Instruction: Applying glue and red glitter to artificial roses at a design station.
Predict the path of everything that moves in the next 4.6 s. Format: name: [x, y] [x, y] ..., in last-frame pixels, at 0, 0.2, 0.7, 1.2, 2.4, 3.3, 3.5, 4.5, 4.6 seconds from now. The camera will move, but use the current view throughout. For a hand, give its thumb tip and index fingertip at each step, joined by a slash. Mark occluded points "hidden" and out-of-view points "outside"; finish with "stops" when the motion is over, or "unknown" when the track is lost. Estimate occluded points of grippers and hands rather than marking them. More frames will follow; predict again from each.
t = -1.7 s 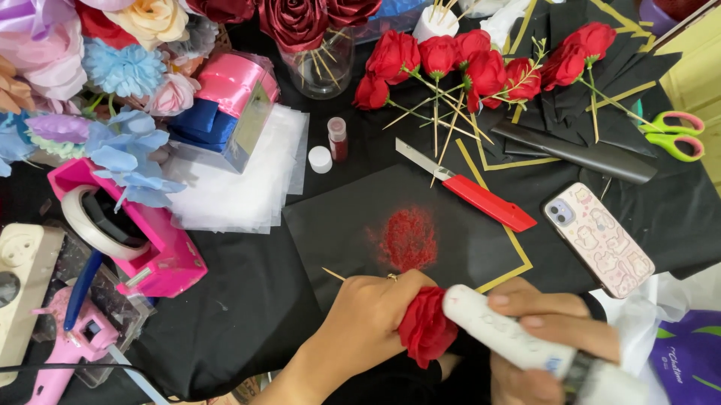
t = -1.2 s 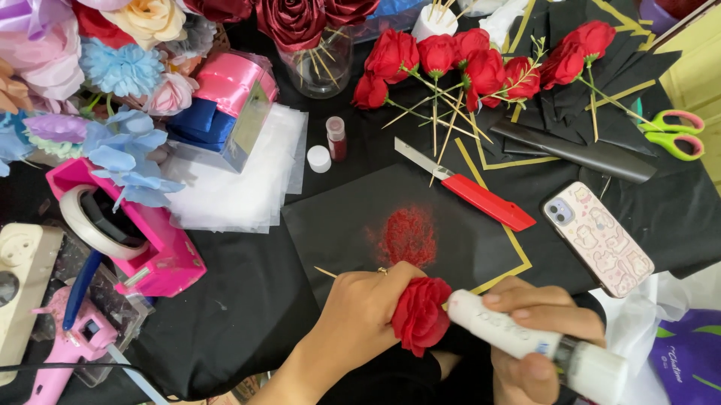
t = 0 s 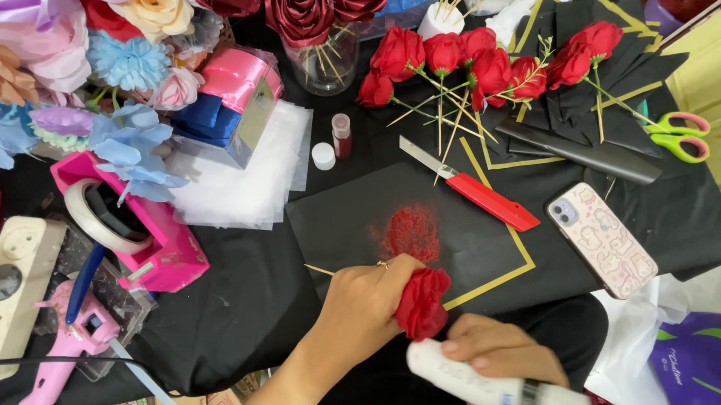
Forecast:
red artificial rose on a wooden stick: [422, 304] [424, 305] [414, 292] [422, 304] [414, 296] [407, 281] [410, 279] [420, 344] [423, 343]
white glue stick: [493, 386] [526, 364] [508, 382] [523, 320] [497, 326] [508, 316] [523, 351] [544, 371] [564, 377]
left hand: [426, 289]/[412, 282] [420, 292]/[418, 285] [408, 287]/[390, 285] [411, 299]/[400, 291] [423, 307]/[407, 290] [427, 296]/[400, 279] [413, 293]/[400, 278] [447, 309]/[430, 311] [446, 310]/[434, 303]
right hand: [507, 402]/[479, 367] [546, 393]/[524, 344] [492, 393]/[496, 361] [519, 332]/[509, 294] [490, 346]/[479, 305] [503, 330]/[500, 296] [527, 373]/[513, 334] [558, 390]/[522, 348] [593, 401]/[546, 351]

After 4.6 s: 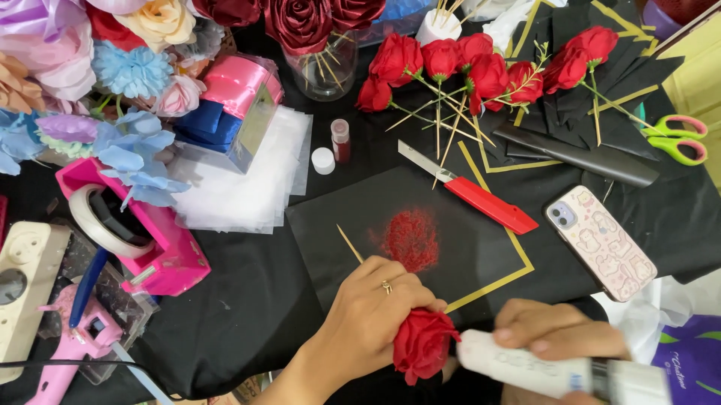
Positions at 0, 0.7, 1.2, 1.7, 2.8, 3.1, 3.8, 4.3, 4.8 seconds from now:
red artificial rose on a wooden stick: [422, 344] [436, 339] [385, 256] [374, 247] [361, 219] [396, 234] [406, 209] [418, 254] [415, 251]
white glue stick: [558, 376] [567, 354] [652, 238] [649, 218] [543, 172] stops
left hand: [445, 312]/[432, 305] [430, 285]/[434, 301] [364, 267]/[372, 228] [346, 260]/[360, 230] [348, 238]/[322, 195] [404, 266]/[408, 240] [403, 263]/[420, 247] [307, 236]/[281, 201] [309, 242]/[281, 202]
right hand: [587, 400]/[542, 352] [584, 363]/[548, 330] [654, 255]/[678, 230] [644, 243]/[645, 240] [583, 185]/[704, 169] [596, 259]/[587, 275] [459, 275]/[452, 271] [457, 253]/[447, 257] [453, 246]/[445, 254]

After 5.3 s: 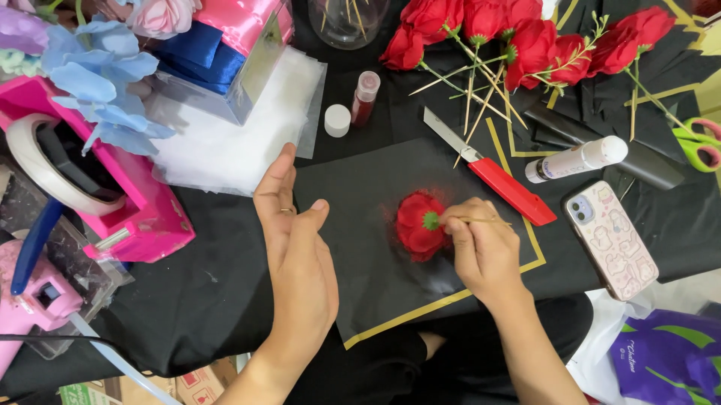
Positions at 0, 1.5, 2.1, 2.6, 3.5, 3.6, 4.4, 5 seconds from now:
red artificial rose on a wooden stick: [421, 225] [423, 230] [443, 221] [431, 211] [418, 232] [417, 236] [437, 233] [441, 217]
left hand: [320, 211]/[289, 158] [327, 210]/[310, 157] [340, 210]/[323, 159] [341, 208]/[326, 159] stops
right hand: [455, 217]/[444, 226] [463, 220]/[450, 230] [494, 210]/[471, 220] [474, 191]/[460, 213] [442, 211]/[438, 236] [438, 217]/[434, 239] [468, 222]/[456, 240] [482, 262]/[464, 257]

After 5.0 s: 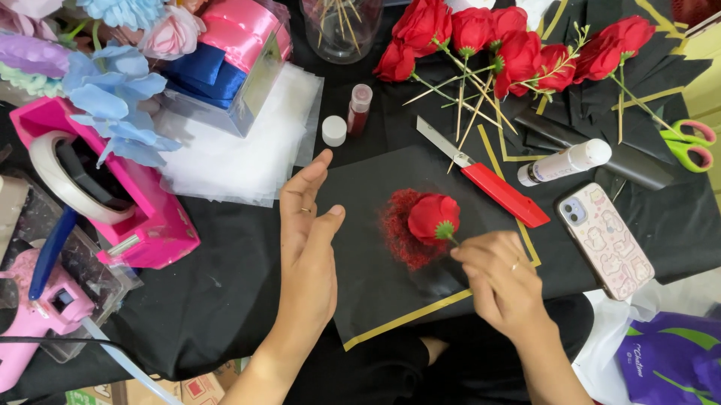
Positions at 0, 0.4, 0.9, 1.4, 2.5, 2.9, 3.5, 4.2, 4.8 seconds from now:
red artificial rose on a wooden stick: [434, 219] [429, 224] [433, 225] [536, 260] [419, 240] [430, 212] [410, 205] [406, 221] [418, 225]
right hand: [473, 261]/[456, 257] [467, 270]/[453, 267] [478, 273]/[464, 264] [561, 237]/[556, 232] [455, 259]/[441, 257] [488, 213]/[469, 222] [448, 186]/[436, 198] [434, 208]/[427, 213] [468, 252]/[451, 245]

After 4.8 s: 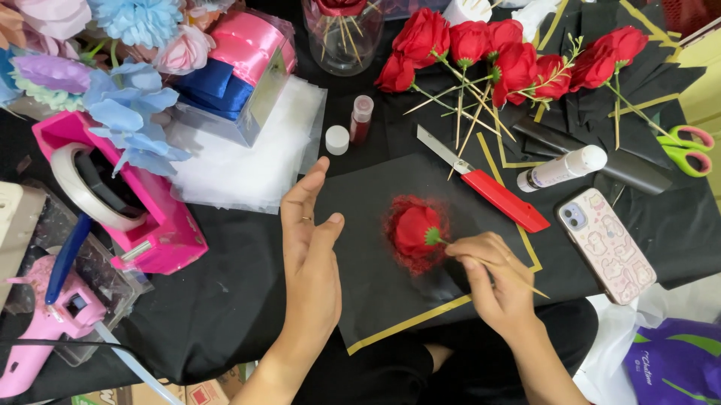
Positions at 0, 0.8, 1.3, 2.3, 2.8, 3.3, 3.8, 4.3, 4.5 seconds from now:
red artificial rose on a wooden stick: [418, 231] [431, 242] [447, 227] [413, 197] [399, 204] [398, 217] [399, 232] [406, 244] [411, 246]
right hand: [467, 257]/[451, 250] [478, 284]/[461, 278] [500, 269]/[481, 263] [450, 186]/[435, 196] [433, 187]/[422, 200] [439, 211]/[427, 220] [447, 234]/[432, 239] [453, 261]/[438, 261] [468, 265]/[450, 264]

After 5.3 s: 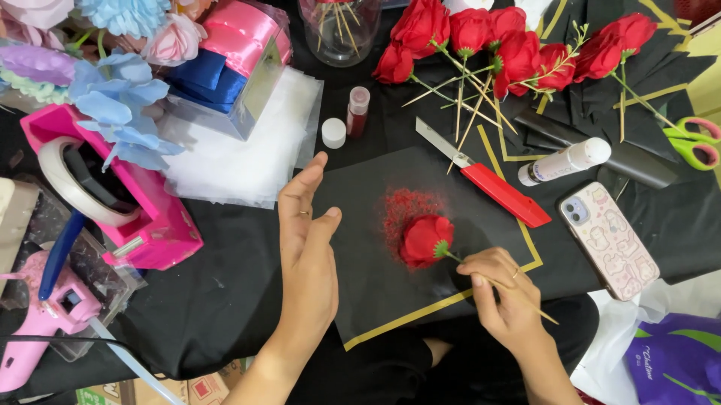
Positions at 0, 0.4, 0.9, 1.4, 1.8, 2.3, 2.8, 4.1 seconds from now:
red artificial rose on a wooden stick: [427, 240] [440, 231] [464, 213] [436, 198] [415, 191] [397, 195] [393, 211] [408, 235]
right hand: [478, 273]/[463, 271] [493, 259]/[479, 258] [528, 239]/[506, 241] [480, 217]/[465, 221] [451, 197]/[437, 203] [426, 198]/[419, 208] [424, 218]/[413, 227] [427, 187]/[419, 203]

